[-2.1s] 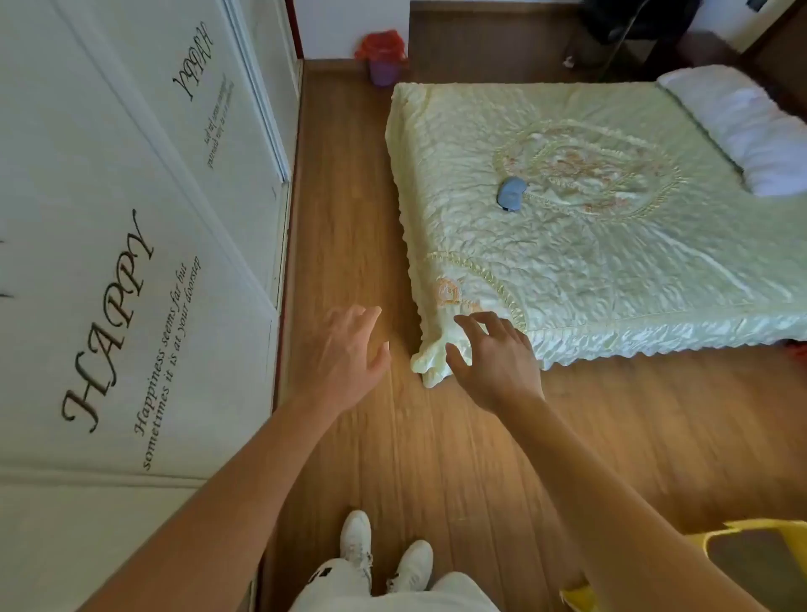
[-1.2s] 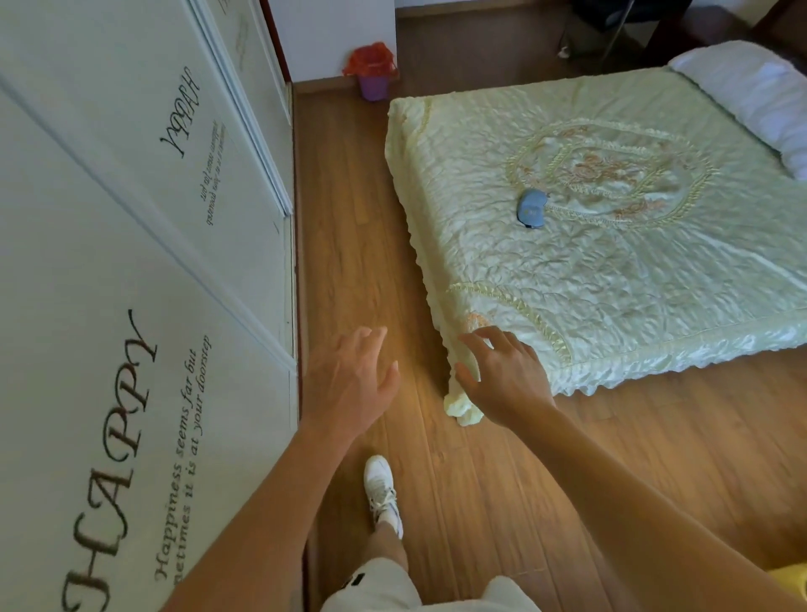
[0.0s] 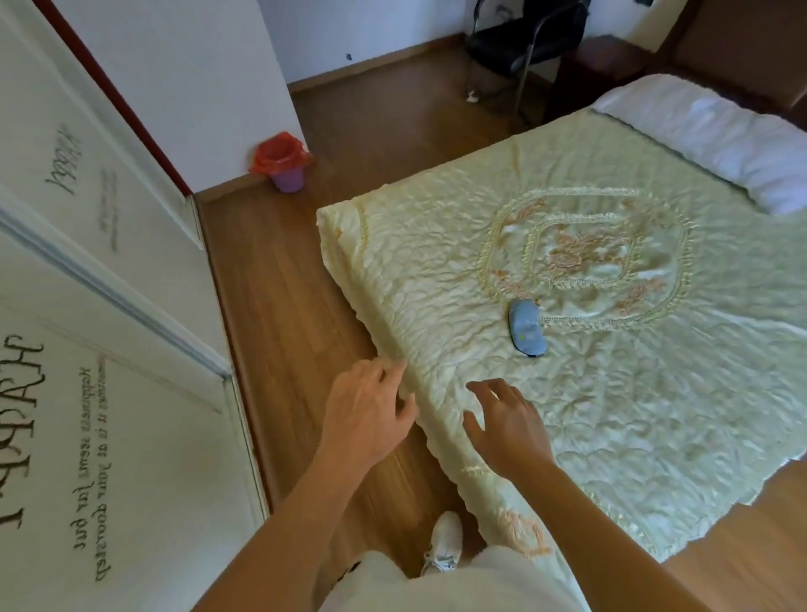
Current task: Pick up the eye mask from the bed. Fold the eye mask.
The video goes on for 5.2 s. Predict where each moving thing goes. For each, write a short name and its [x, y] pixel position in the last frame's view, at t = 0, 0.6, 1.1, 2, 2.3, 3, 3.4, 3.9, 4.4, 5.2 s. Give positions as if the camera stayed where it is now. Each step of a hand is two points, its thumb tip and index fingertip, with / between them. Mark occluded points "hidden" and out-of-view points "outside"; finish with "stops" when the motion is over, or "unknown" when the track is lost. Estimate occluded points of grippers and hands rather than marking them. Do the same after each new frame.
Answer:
blue eye mask with black backing: [526, 328] [526, 328] [526, 328] [530, 325] [532, 326] [586, 257] [601, 211] [603, 196] [605, 177] [544, 179]
left hand: [414, 394]/[400, 363] [497, 294]/[502, 277] [504, 284]/[516, 279] [517, 324]/[536, 324] [526, 315]/[536, 320] [580, 257]/[588, 255] [596, 220]/[598, 224] [609, 191]/[619, 198] [614, 168]/[622, 188] [551, 175]/[554, 181]
right hand: [466, 411]/[468, 385] [526, 334]/[537, 321] [539, 325]/[554, 322] [523, 348]/[539, 336] [534, 346]/[537, 341] [608, 245]/[612, 246] [618, 195]/[630, 186] [621, 215]/[610, 179] [642, 203]/[630, 168] [574, 189]/[565, 182]

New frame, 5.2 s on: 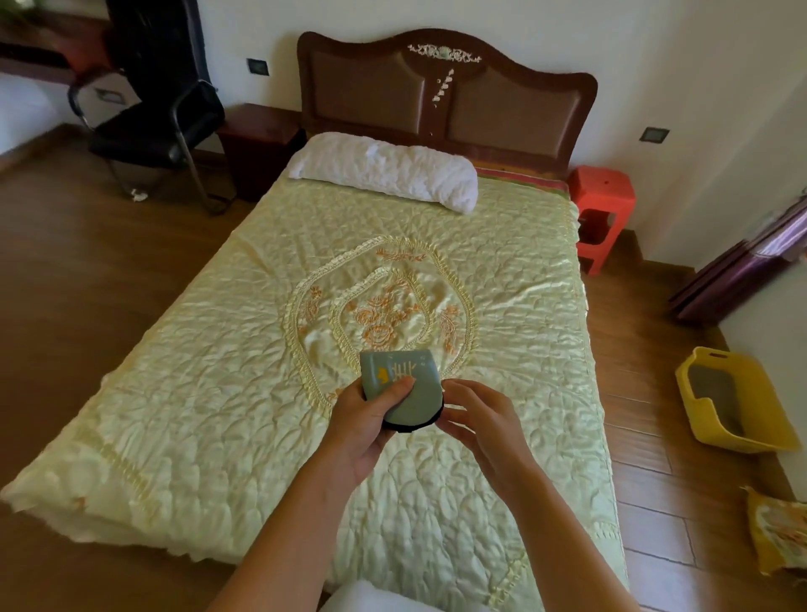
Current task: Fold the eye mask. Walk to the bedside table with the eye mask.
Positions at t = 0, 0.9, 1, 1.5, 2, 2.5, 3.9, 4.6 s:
blue eye mask with black backing: [402, 386] outside outside outside outside outside outside outside
left hand: [411, 383]/[407, 375] outside outside outside outside outside outside outside
right hand: [445, 384]/[432, 383] outside outside outside outside outside outside outside

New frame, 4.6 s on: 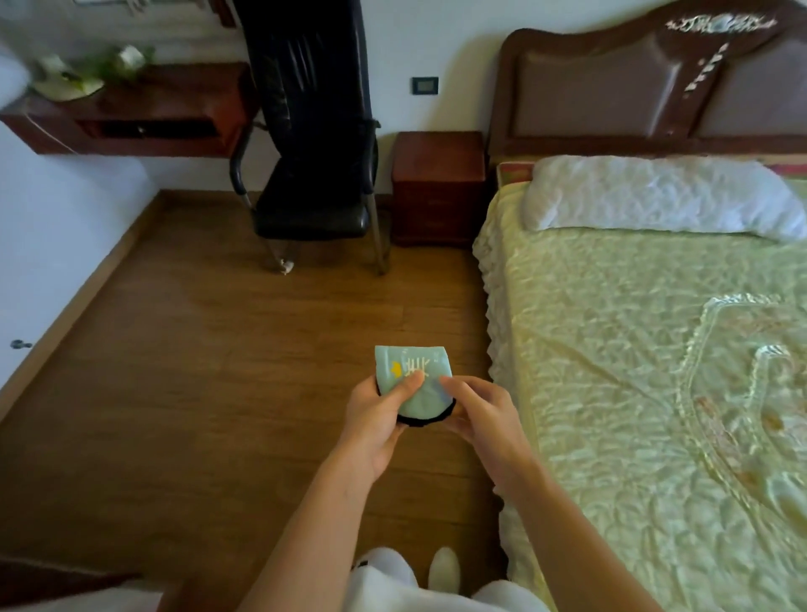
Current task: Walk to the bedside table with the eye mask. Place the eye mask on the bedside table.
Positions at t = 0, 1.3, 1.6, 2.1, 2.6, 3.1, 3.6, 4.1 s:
blue eye mask with black backing: [415, 382] [419, 107] [434, 71] [436, 53] [430, 44] [435, 73] [434, 143] [436, 151]
left hand: [423, 378]/[417, 371] [422, 102]/[418, 105] [438, 63]/[434, 69] [439, 46]/[436, 54] [433, 38]/[432, 45] [436, 66]/[436, 72] [434, 141]/[431, 144] [436, 148]/[428, 152]
right hand: [441, 380]/[432, 385] [434, 98]/[431, 115] [448, 66]/[444, 76] [446, 46]/[442, 56] [441, 39]/[438, 46] [446, 70]/[445, 76] [455, 144]/[457, 147] [454, 166]/[457, 161]

